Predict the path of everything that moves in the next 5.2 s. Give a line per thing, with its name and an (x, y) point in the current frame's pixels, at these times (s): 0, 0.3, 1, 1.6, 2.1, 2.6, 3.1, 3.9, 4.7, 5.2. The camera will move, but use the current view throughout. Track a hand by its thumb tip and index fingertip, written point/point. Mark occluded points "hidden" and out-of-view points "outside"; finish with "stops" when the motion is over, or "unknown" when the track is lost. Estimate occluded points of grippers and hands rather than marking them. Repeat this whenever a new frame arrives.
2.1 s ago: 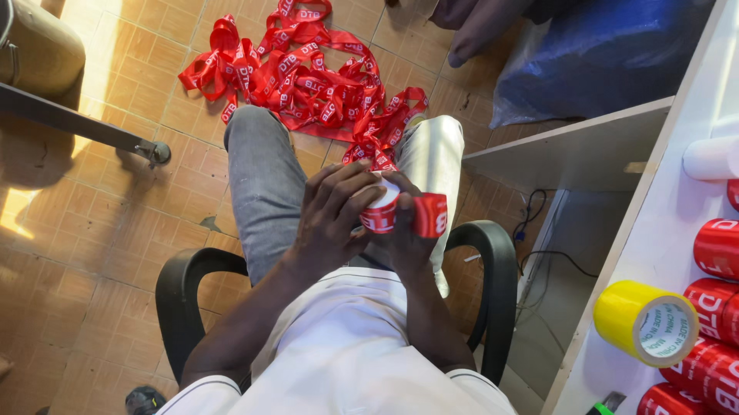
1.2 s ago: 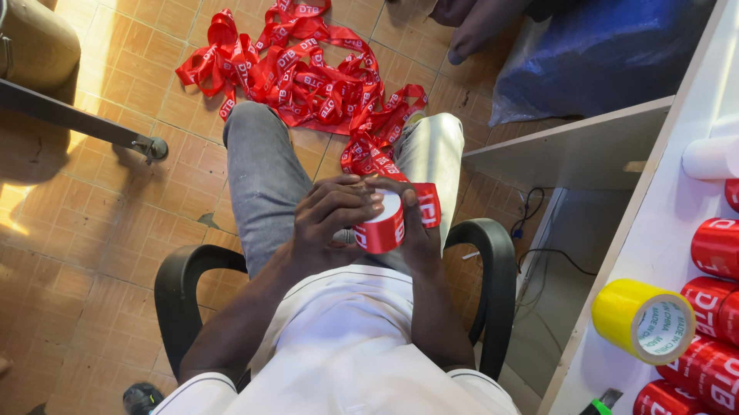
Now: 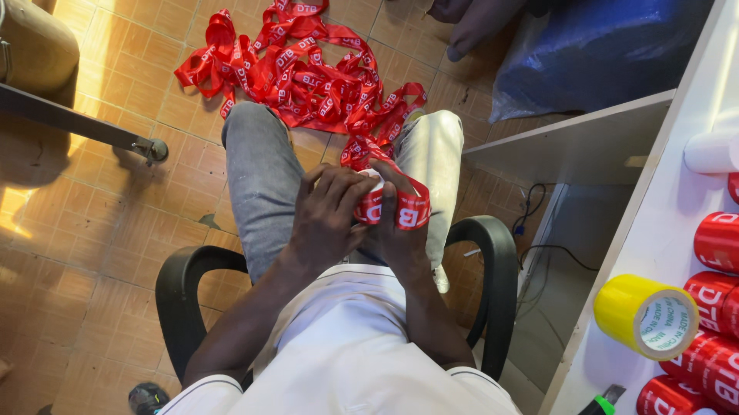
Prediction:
roll of red printed ribbon on a white core: (369, 198) (375, 211) (373, 206) (372, 205) (369, 210) (370, 206) (373, 210) (378, 227) (373, 209) (378, 209)
left hand: (387, 212)/(379, 180) (387, 230)/(371, 191) (380, 224)/(365, 187) (380, 227)/(364, 187) (384, 230)/(365, 191) (386, 227)/(367, 187) (386, 236)/(382, 191) (383, 252)/(383, 219) (393, 229)/(385, 194) (392, 232)/(387, 190)
right hand: (390, 183)/(372, 163) (401, 181)/(364, 172) (402, 189)/(381, 184) (393, 183)/(374, 175) (386, 178)/(352, 171) (390, 177)/(355, 172) (398, 199)/(372, 173) (410, 204)/(374, 180) (396, 201)/(378, 172) (406, 198)/(381, 170)

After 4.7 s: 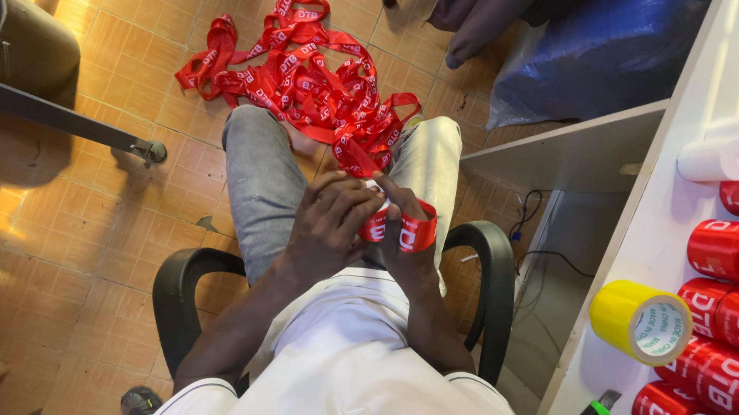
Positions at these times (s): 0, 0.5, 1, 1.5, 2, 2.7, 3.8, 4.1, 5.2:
roll of red printed ribbon on a white core: (373, 214) (377, 214) (378, 212) (376, 227) (377, 223) (379, 215) (371, 210) (368, 217) (357, 206)
left hand: (392, 234)/(384, 200) (391, 237)/(386, 195) (387, 224)/(382, 192) (380, 244)/(388, 208) (380, 252)/(385, 211) (388, 238)/(383, 192) (380, 234)/(372, 179) (368, 240)/(370, 188) (367, 218)/(357, 183)
right hand: (395, 206)/(377, 178) (405, 203)/(381, 176) (408, 201)/(384, 172) (409, 213)/(377, 181) (412, 201)/(377, 177) (408, 195)/(381, 177) (403, 192)/(374, 178) (390, 192)/(362, 183) (378, 204)/(390, 185)

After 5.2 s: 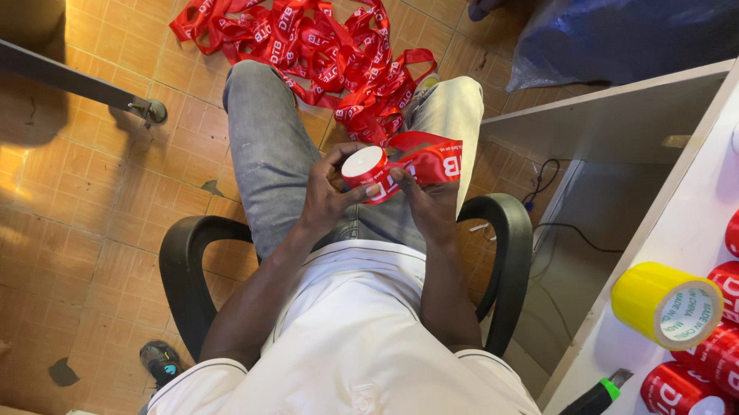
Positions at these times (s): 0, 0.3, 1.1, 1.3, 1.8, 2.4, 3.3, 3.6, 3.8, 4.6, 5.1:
roll of red printed ribbon on a white core: (368, 175) (374, 173) (386, 161) (387, 164) (406, 157) (404, 161) (391, 187) (387, 177) (390, 184) (394, 173) (388, 173)
left hand: (379, 189)/(368, 150) (384, 188)/(377, 152) (398, 178)/(387, 135) (403, 182)/(392, 137) (375, 179)/(377, 172) (403, 180)/(389, 141) (389, 217)/(371, 175) (404, 193)/(387, 153) (400, 210)/(391, 166) (405, 195)/(396, 150) (402, 194)/(391, 150)
right hand: (390, 173)/(404, 153) (389, 149)/(394, 131) (413, 144)/(396, 127) (420, 143)/(397, 130) (444, 146)/(422, 133) (434, 154)/(414, 137) (421, 162)/(398, 143) (399, 168)/(391, 152) (414, 169)/(394, 154) (431, 157)/(407, 143) (414, 149)/(389, 127)

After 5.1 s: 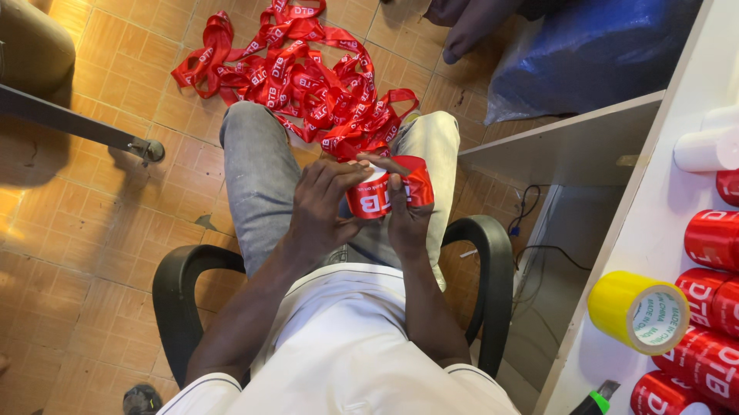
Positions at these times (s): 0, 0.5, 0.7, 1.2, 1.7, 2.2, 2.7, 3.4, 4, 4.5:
left hand: (383, 211)/(371, 172) (382, 207)/(371, 171) (379, 212)/(374, 180) (380, 217)/(369, 183) (385, 220)/(374, 185) (379, 206)/(367, 175) (382, 225)/(368, 188) (363, 200)/(378, 174) (380, 216)/(370, 185) (383, 214)/(371, 186)
right hand: (391, 171)/(369, 152) (395, 196)/(383, 166) (398, 187)/(380, 162) (395, 185)/(373, 168) (399, 187)/(377, 167) (392, 186)/(376, 168) (401, 188)/(383, 173) (390, 184)/(379, 163) (401, 176)/(375, 166) (392, 173)/(372, 160)

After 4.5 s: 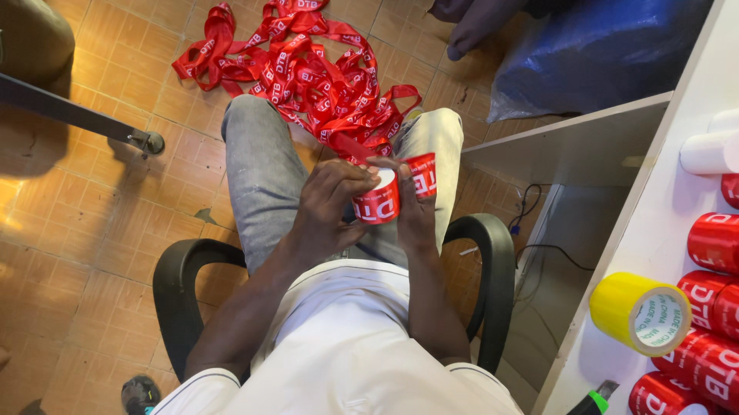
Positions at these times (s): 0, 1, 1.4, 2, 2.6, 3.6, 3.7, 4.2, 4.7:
left hand: (388, 212)/(377, 184) (388, 208)/(382, 176) (386, 199)/(376, 170) (389, 203)/(374, 171) (378, 221)/(367, 188) (387, 215)/(372, 188) (384, 212)/(370, 186) (374, 215)/(382, 205) (360, 216)/(378, 213)

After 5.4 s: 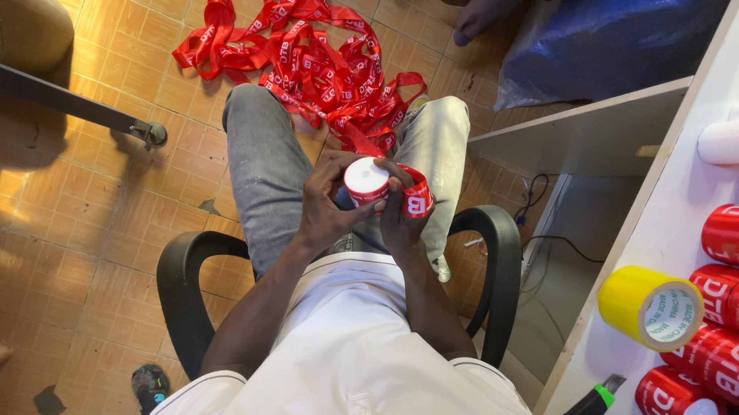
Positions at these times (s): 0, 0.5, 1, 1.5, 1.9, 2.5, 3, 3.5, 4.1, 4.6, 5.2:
left hand: (384, 205)/(366, 158) (375, 216)/(362, 164) (369, 206)/(345, 144) (380, 195)/(376, 163) (379, 188)/(370, 152) (382, 188)/(368, 165) (388, 189)/(368, 163) (383, 211)/(362, 184) (381, 206)/(365, 176) (383, 208)/(367, 181) (385, 203)/(372, 179)
right hand: (396, 181)/(380, 164) (396, 174)/(363, 161) (389, 171)/(377, 151) (393, 162)/(375, 150) (383, 170)/(375, 155) (380, 169)/(369, 158) (379, 163)/(373, 155) (391, 165)/(370, 158) (391, 157)/(360, 157) (385, 163)/(363, 158) (388, 165)/(365, 157)

